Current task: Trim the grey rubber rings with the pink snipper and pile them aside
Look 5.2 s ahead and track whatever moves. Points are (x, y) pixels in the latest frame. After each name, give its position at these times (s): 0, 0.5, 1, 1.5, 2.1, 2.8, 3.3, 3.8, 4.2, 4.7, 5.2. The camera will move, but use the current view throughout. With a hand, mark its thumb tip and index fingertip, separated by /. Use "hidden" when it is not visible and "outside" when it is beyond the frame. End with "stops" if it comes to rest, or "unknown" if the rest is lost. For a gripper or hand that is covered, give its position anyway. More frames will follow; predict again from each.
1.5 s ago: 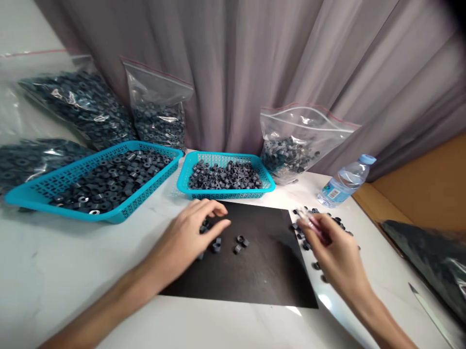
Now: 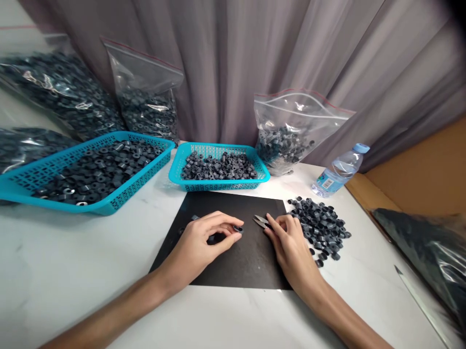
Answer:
few grey rubber rings: (235, 233) (235, 233) (238, 233) (238, 230) (230, 225) (235, 237) (240, 248) (237, 253) (238, 260) (235, 256) hidden
left hand: (241, 235)/(244, 228) (236, 227)/(240, 221) (234, 238)/(240, 236) (236, 226)/(240, 223) (238, 238)/(238, 222) (246, 234)/(249, 236) (242, 235)/(251, 242) (242, 232)/(248, 251) (248, 244)/(251, 253) (242, 230)/(259, 245) (233, 219)/(257, 234)
right hand: (270, 229)/(263, 215) (274, 230)/(265, 209) (263, 239)/(248, 218) (253, 251)/(238, 239) (258, 246)/(252, 234) (258, 251)/(251, 247) (262, 255)/(253, 248) (258, 262)/(252, 256) (254, 265)/(248, 256) (249, 260)/(248, 241) (251, 265)/(233, 258)

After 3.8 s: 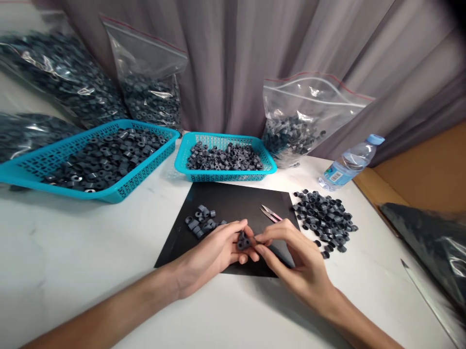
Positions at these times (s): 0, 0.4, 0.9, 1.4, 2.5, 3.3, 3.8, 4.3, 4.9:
left hand: (248, 222)/(254, 240) (254, 233)/(257, 242) (248, 219)/(265, 234) (239, 208)/(263, 224) (213, 203)/(220, 200) (231, 208)/(232, 198) (217, 203)/(219, 207) (225, 212)/(230, 212) (223, 198)/(230, 196)
right hand: (264, 251)/(258, 244) (260, 253)/(255, 244) (255, 248)/(254, 230) (257, 253)/(239, 246) (287, 142)/(280, 143) (237, 210)/(235, 207) (239, 208)/(240, 211) (236, 212)/(238, 203) (240, 209)/(241, 200)

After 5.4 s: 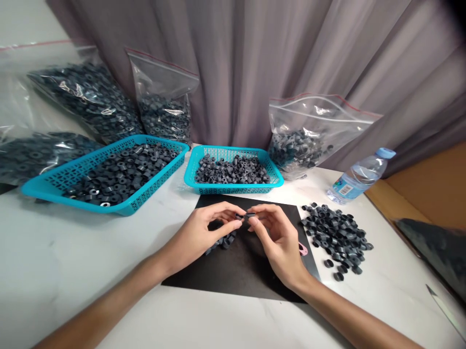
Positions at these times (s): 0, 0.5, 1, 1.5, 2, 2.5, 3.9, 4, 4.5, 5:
left hand: (243, 223)/(247, 215) (243, 226)/(246, 209) (237, 229)/(237, 219) (234, 215)/(234, 220) (237, 222)/(237, 211) (239, 225)/(237, 209) (242, 219)/(243, 229) (245, 222)/(245, 234) (243, 225)/(253, 226) (245, 225)/(257, 228)
right hand: (254, 221)/(254, 212) (248, 224)/(248, 218) (249, 219)/(247, 222) (251, 220)/(247, 216) (239, 233)/(233, 233) (245, 234)/(242, 236) (252, 231)/(247, 226) (250, 233)/(242, 229) (272, 222)/(258, 215) (269, 219)/(259, 213)

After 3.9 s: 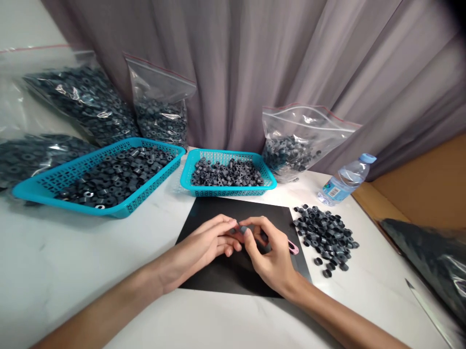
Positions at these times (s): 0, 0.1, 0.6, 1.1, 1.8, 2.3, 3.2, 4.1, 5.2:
handful of grey rubber rings: (217, 240) (217, 240) (217, 240) (217, 240) (217, 240) (217, 240) (217, 240) (217, 240) (221, 230)
single grey rubber ring: (243, 230) (242, 230) (238, 231) (241, 233) (241, 231) (240, 231) hidden (370, 274) (370, 274)
left hand: (237, 221)/(238, 229) (240, 223)/(239, 234) (238, 226)/(248, 227) stops
right hand: (247, 232)/(242, 228) (244, 233)/(237, 230) (265, 223)/(253, 217) (263, 220)/(253, 215) (265, 221)/(254, 218) (263, 223)/(252, 222) (339, 218)/(338, 218) (234, 246)/(233, 243) (255, 230)/(254, 226)

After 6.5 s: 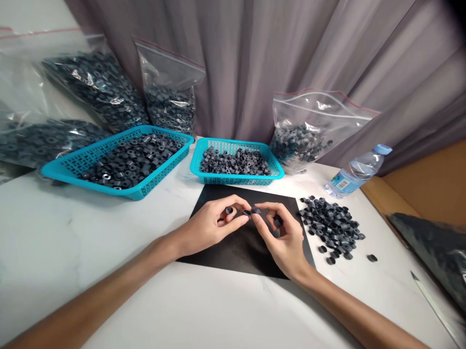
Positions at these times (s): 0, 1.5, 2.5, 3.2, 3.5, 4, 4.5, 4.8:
handful of grey rubber rings: (230, 211) hidden hidden (240, 222) (242, 220) (239, 222) (240, 228) (241, 228)
left hand: (249, 218)/(250, 213) (243, 207)/(252, 209) (253, 207)/(254, 216) (253, 208)/(253, 222) (253, 212)/(259, 220) (252, 211)/(258, 222) (250, 210)/(261, 229) (253, 214)/(262, 228)
right hand: (258, 217)/(258, 210) (256, 218)/(257, 211) (253, 220)/(252, 211) (257, 216)/(255, 216) (259, 213)/(258, 216) (251, 219)/(252, 225) (256, 214)/(255, 221) (252, 218)/(252, 218)

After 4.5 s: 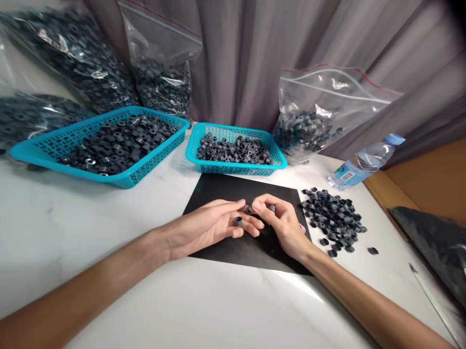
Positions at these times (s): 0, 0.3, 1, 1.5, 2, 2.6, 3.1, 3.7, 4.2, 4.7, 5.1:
left hand: (250, 201)/(262, 221) (253, 206)/(263, 221) (253, 213)/(256, 222) (244, 203)/(254, 216) (251, 203)/(253, 221) (252, 199)/(258, 213) (247, 201)/(255, 209) (247, 204)/(257, 208) (248, 201)/(257, 214) (249, 201)/(260, 212) (250, 202)/(261, 214)
right hand: (256, 205)/(254, 213) (251, 209)/(251, 209) (255, 204)/(253, 208) (259, 202)/(257, 210) (250, 210)/(254, 215) (251, 212)/(245, 199) (268, 193)/(260, 193) (262, 226)/(263, 228) (261, 206)/(257, 207) (279, 186)/(263, 191) (274, 188)/(275, 184)

